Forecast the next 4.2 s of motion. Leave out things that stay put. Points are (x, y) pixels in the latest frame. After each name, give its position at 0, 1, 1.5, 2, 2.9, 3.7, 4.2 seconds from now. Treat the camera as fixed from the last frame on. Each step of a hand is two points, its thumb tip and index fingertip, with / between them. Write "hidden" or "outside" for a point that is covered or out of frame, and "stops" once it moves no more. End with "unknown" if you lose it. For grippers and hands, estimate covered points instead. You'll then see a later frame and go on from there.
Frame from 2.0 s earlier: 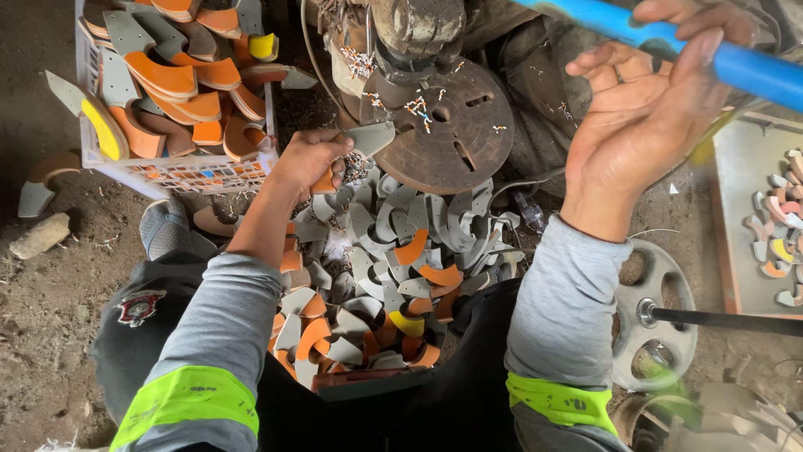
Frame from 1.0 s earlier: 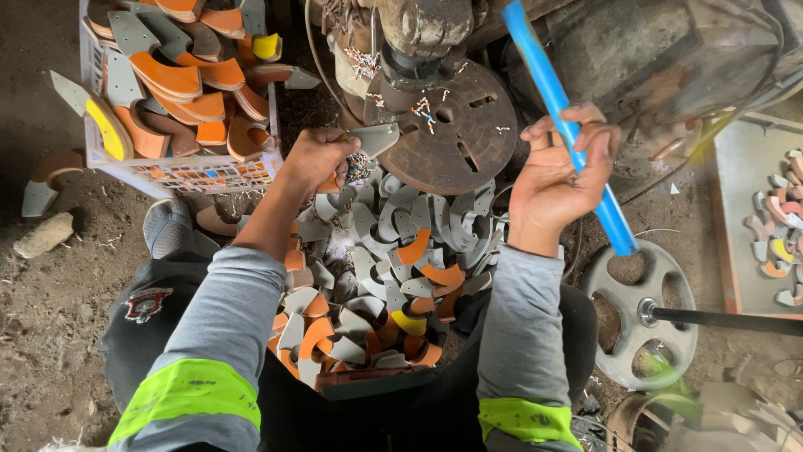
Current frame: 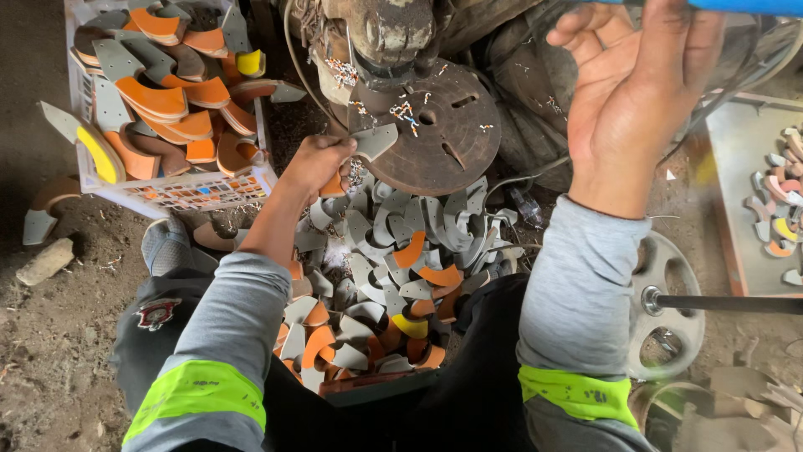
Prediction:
blue drill press lever: (734, 5) (673, 34) (639, 101) (504, 121) (714, 76) (748, 109) (761, 122)
curved orange piece with grey blade: (358, 149) (360, 146) (361, 146) (366, 145) (342, 235) hidden hidden
left hand: (355, 141)/(359, 154) (360, 135)/(359, 156) (362, 137)/(362, 155) (362, 137)/(363, 151) (347, 221)/(332, 239) (366, 305)/(358, 299) (369, 295)/(367, 293)
right hand: outside (668, 44)/(662, 11) (648, 73)/(628, 71) (538, 146)/(517, 145) (630, 65)/(628, 54) (624, 74)/(626, 68) (620, 83)/(615, 80)

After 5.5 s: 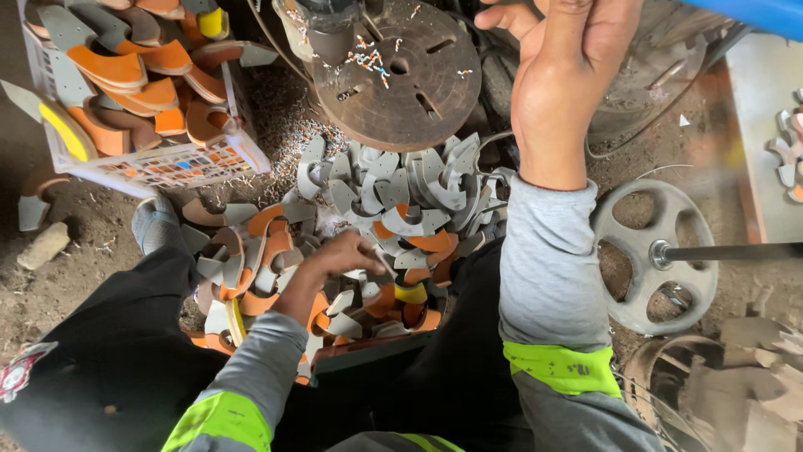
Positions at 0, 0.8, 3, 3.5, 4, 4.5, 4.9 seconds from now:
blue drill press lever: (753, 11) outside hidden hidden hidden hidden hidden
curved orange piece with grey blade: hidden hidden hidden (349, 294) (335, 197) (304, 142) (303, 130)
left hand: (378, 274)/(375, 266) (339, 167)/(346, 157) (368, 281)/(364, 276) (352, 279)/(358, 270) (337, 206)/(342, 192) (310, 137)/(311, 141) (309, 126)/(315, 120)

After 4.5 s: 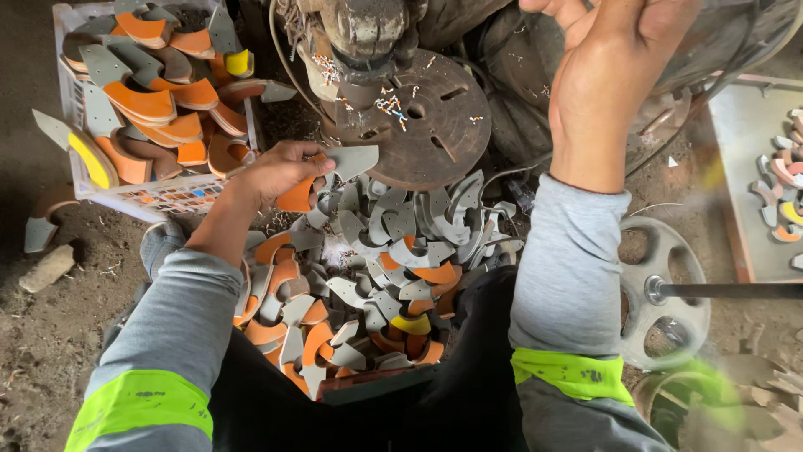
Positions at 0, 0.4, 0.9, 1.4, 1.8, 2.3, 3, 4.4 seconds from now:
blue drill press lever: hidden hidden hidden outside outside (618, 29) (615, 40) hidden
left hand: (333, 164)/(332, 168) (332, 154)/(337, 149) (329, 152)/(335, 144) (331, 152)/(337, 142) (332, 153)/(340, 143) (334, 154)/(338, 143) (335, 154)/(336, 143) (339, 157)/(340, 164)
right hand: outside outside outside outside (645, 18)/outside (636, 38)/(631, 19) (636, 50)/(622, 32) outside

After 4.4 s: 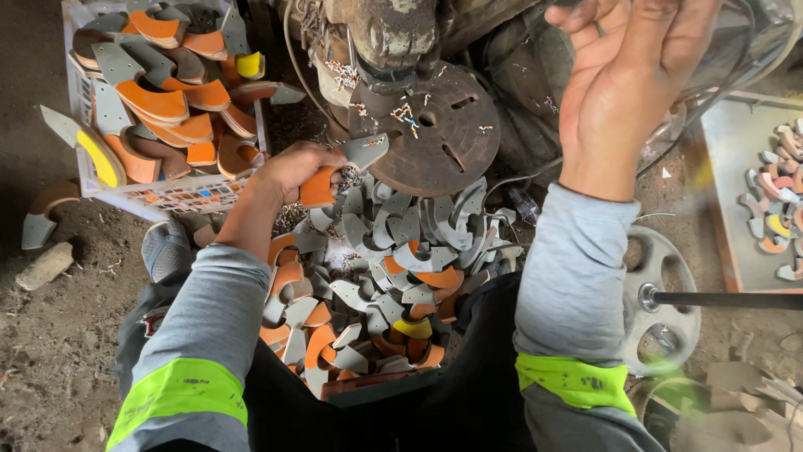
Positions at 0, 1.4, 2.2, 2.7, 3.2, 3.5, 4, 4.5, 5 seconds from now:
blue drill press lever: hidden (646, 25) (493, 112) (569, 69) outside (654, 13) (562, 116) (551, 122) (672, 39)
curved orange piece with grey blade: (343, 161) (355, 153) (360, 151) (353, 146) (353, 143) (352, 142) (354, 141) (357, 144) (352, 233)
left hand: (345, 158)/(345, 165) (363, 153)/(362, 161) (363, 148)/(363, 155) (357, 145)/(356, 151) (359, 140)/(361, 147) (358, 140)/(361, 148) (360, 140)/(361, 147) (359, 137)/(359, 143) (354, 234)/(347, 238)
right hand: outside (650, 31)/(644, 13) (527, 140)/(510, 138) outside outside (643, 21)/outside (588, 112)/(561, 119) (588, 120)/(569, 115) (628, 37)/(638, 16)

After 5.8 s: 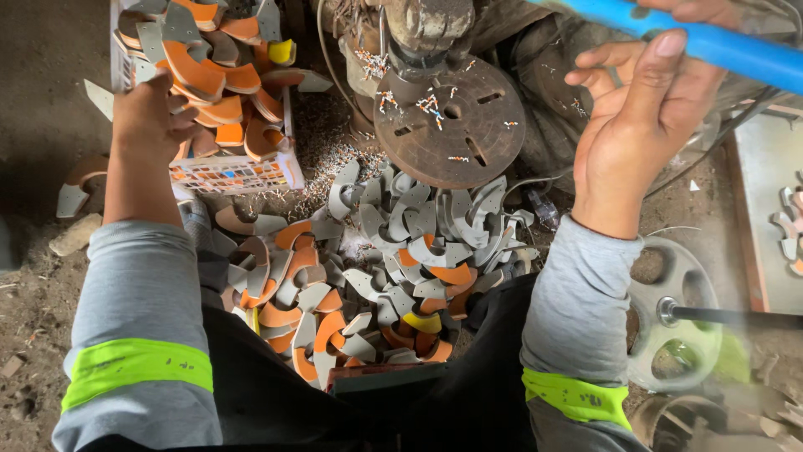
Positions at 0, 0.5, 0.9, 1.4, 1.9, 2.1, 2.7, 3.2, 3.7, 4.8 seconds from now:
blue drill press lever: (684, 34) hidden hidden hidden outside outside (784, 26) (763, 18) (752, 18) (718, 24)
curved brown piece with grey blade: hidden hidden hidden (469, 263) (417, 214) (373, 165) (369, 147) stops
left hand: (170, 79)/(179, 80) (369, 300)/(364, 292) (375, 295)/(373, 287) (480, 263)/(477, 263) (406, 242)/(409, 224) (378, 189)/(374, 169) (370, 142)/(368, 155) stops
right hand: (675, 42)/(684, 18) (664, 50)/(668, 45) (657, 52)/(661, 62) (655, 37)/(647, 46) (664, 30)/(660, 29) (668, 24)/(664, 18) (680, 14)/outside (689, 18)/outside (693, 25)/outside (701, 48)/(732, 5)

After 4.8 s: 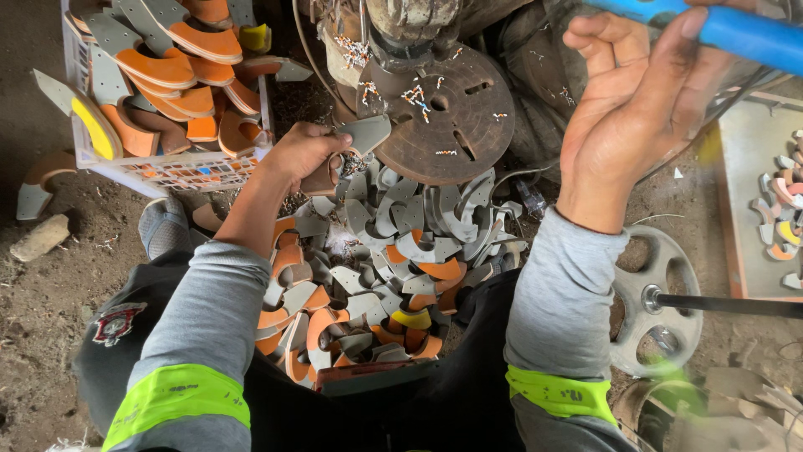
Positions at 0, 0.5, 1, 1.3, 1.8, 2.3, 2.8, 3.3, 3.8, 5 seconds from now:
blue drill press lever: (703, 24) (695, 47) (528, 111) (516, 108) (752, 4) (716, 36) (705, 50) (698, 55) (687, 74) hidden
curved brown piece with grey blade: (346, 143) (347, 143) (348, 145) (350, 143) (359, 137) (361, 137) (363, 137) (363, 137) (365, 139) (363, 129)
left hand: (350, 139)/(349, 150) (351, 139)/(350, 151) (352, 140)/(348, 154) (352, 137)/(348, 149) (359, 139)/(360, 146) (361, 136)/(359, 143) (362, 137)/(362, 143) (364, 137)/(363, 142) (365, 138)/(363, 143) (363, 128)/(364, 138)
right hand: (687, 48)/(715, 4) (676, 55)/(674, 32) (562, 141)/(538, 143) (549, 137)/(529, 129) outside (702, 40)/outside (699, 46)/(671, 41) (697, 58)/(668, 49) (691, 69)/(665, 62) outside

